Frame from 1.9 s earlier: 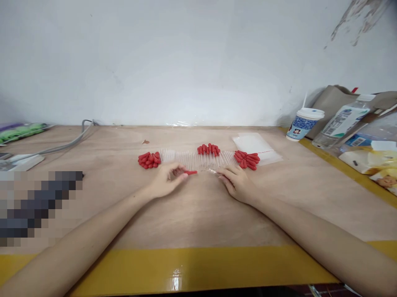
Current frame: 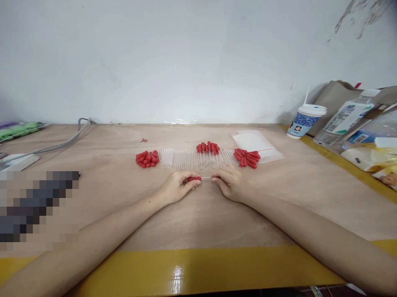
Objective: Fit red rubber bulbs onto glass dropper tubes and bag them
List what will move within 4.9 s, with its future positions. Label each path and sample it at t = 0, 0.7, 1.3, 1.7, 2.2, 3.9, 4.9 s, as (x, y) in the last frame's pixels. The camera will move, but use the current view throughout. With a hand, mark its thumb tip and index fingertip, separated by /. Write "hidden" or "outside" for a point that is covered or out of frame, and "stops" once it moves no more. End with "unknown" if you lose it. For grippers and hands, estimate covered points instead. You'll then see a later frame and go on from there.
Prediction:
red rubber bulb: (195, 179) (202, 173) hidden hidden hidden hidden hidden
clear glass dropper tube: hidden hidden hidden hidden (225, 157) (213, 168) (208, 176)
left hand: (200, 182)/(202, 181) (197, 181)/(199, 172) (196, 181)/(198, 181) stops
right hand: (215, 178)/(213, 181) (218, 173)/(217, 175) (208, 148)/(213, 157) (227, 156)/(228, 156) (222, 152)/(227, 156) (217, 171)/(212, 171) (213, 178)/(209, 179)

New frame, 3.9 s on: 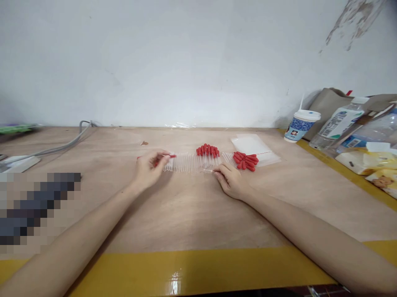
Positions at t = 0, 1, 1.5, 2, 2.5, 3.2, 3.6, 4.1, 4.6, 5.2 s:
red rubber bulb: hidden (193, 176) (194, 179) (194, 180) (194, 182) (202, 170) (215, 149) hidden hidden hidden
clear glass dropper tube: (213, 171) (208, 178) (208, 179) (208, 180) (209, 182) (215, 172) (220, 160) hidden hidden hidden
clear glass dropper tube: hidden hidden hidden hidden hidden hidden hidden hidden (223, 158) (217, 167)
right hand: (217, 174)/(212, 173) (213, 181)/(209, 182) (212, 181)/(209, 183) (213, 180)/(209, 181) (212, 182)/(209, 185) (219, 172)/(219, 177) (220, 155)/(224, 161) (218, 154)/(224, 159) (225, 159)/(228, 165) (222, 170)/(219, 167)

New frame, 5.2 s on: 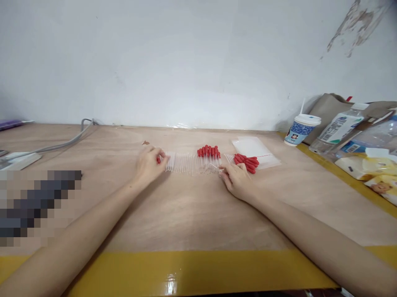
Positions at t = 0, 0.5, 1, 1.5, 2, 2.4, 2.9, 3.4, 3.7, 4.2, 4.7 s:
red rubber bulb: hidden hidden (155, 150) (197, 176) (199, 183) (197, 180) (197, 183) (206, 175) (214, 144) (209, 146) (209, 146)
clear glass dropper tube: (218, 168) (216, 168) (215, 170) (210, 175) (210, 183) (211, 180) (209, 183) (218, 178) (219, 157) hidden hidden
left hand: (169, 158)/(165, 160) (145, 154)/(142, 155) (154, 152)/(153, 153) (197, 178)/(200, 178) (200, 184)/(202, 187) (202, 184)/(202, 182) (201, 187)/(203, 185) (199, 183)/(201, 178) (198, 183)/(200, 181) stops
right hand: (223, 172)/(219, 168) (221, 174)/(216, 170) (221, 174)/(217, 173) (216, 178)/(213, 178) (214, 181)/(211, 184) (215, 180)/(211, 179) (212, 182)/(211, 186) (222, 177)/(222, 181) (218, 152)/(220, 160) (223, 149)/(226, 154) (228, 161)/(232, 165)

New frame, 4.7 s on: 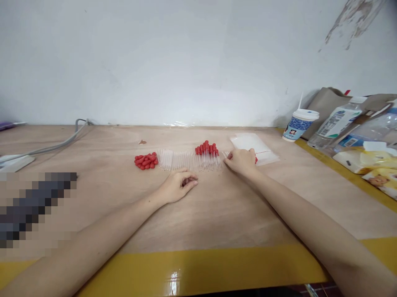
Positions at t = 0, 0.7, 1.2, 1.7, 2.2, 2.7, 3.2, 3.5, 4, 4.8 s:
red rubber bulb: hidden hidden (153, 155) (194, 180) (194, 173) (196, 177) (197, 179) (194, 177) (195, 181) (212, 144)
clear glass dropper tube: (226, 158) (219, 164) (218, 165) (216, 169) (209, 173) (209, 177) (209, 179) (209, 177) (208, 181) (218, 157)
left hand: (196, 182)/(198, 180) (158, 158)/(153, 156) (155, 157)/(153, 158) (189, 182)/(195, 176) (197, 176)/(198, 177) (199, 179)/(200, 181) (200, 182)/(201, 183) (199, 182)/(200, 178) (201, 186)/(201, 181) (198, 183)/(201, 181)
right hand: (227, 159)/(230, 163) (221, 164)/(223, 165) (221, 168)/(224, 169) (222, 172)/(214, 170) (217, 177)/(210, 174) (213, 180)/(206, 179) (219, 178)/(209, 179) (214, 177)/(212, 178) (210, 180)/(209, 184) (215, 150)/(219, 158)

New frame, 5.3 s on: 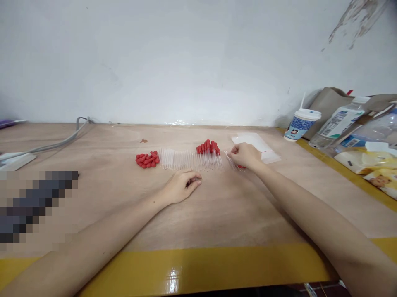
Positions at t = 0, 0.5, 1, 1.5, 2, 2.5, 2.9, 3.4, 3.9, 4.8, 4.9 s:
red rubber bulb: hidden hidden (154, 154) (165, 150) (195, 181) (199, 174) (200, 179) (198, 177) (199, 182) (224, 147) (222, 150)
clear glass dropper tube: hidden (225, 161) (225, 156) (221, 160) (214, 171) (211, 174) (211, 179) (211, 177) (210, 181) (230, 158) (226, 160)
left hand: (199, 182)/(202, 180) (194, 175)/(195, 176) (158, 154)/(150, 155) (163, 155)/(160, 155) (195, 182)/(196, 180) (199, 176)/(199, 175) (201, 181)/(203, 181) (202, 180)/(202, 179) (203, 185)/(203, 183) stops
right hand: (229, 154)/(231, 156) (228, 163)/(231, 166) (229, 160)/(231, 160) (226, 165)/(221, 161) (221, 175)/(213, 171) (218, 178)/(211, 176) (216, 180)/(210, 180) (217, 179)/(212, 176) (214, 181)/(211, 182) (229, 153)/(233, 161) (225, 154)/(229, 160)

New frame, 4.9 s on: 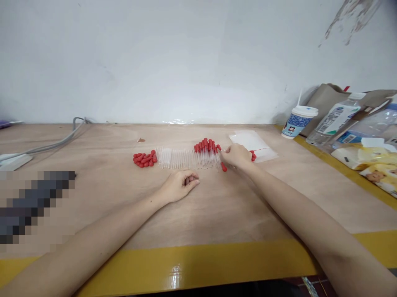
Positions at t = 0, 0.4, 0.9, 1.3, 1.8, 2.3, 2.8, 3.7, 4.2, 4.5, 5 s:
red rubber bulb: (224, 167) (224, 167) (224, 167) (226, 166) (196, 175) (195, 173) (197, 177) (193, 176) stops
clear glass dropper tube: hidden hidden (227, 151) (231, 155) (211, 172) (208, 174) (208, 177) (205, 177) (207, 173) (207, 179) (205, 176)
left hand: (198, 182)/(199, 180) (198, 181)/(199, 181) (211, 180)/(210, 179) (227, 168)/(223, 168) (191, 178)/(192, 171) (196, 175)/(198, 175) (196, 178)/(200, 179) stops
right hand: (223, 152)/(227, 158) (230, 156)/(231, 158) (227, 151)/(230, 155) (236, 154)/(234, 151) (217, 173)/(215, 173) (213, 175)/(210, 175) (211, 177)/(207, 178) (209, 177)/(206, 178) (212, 174)/(208, 176) (211, 178)/(209, 180) (207, 175)/(211, 185)

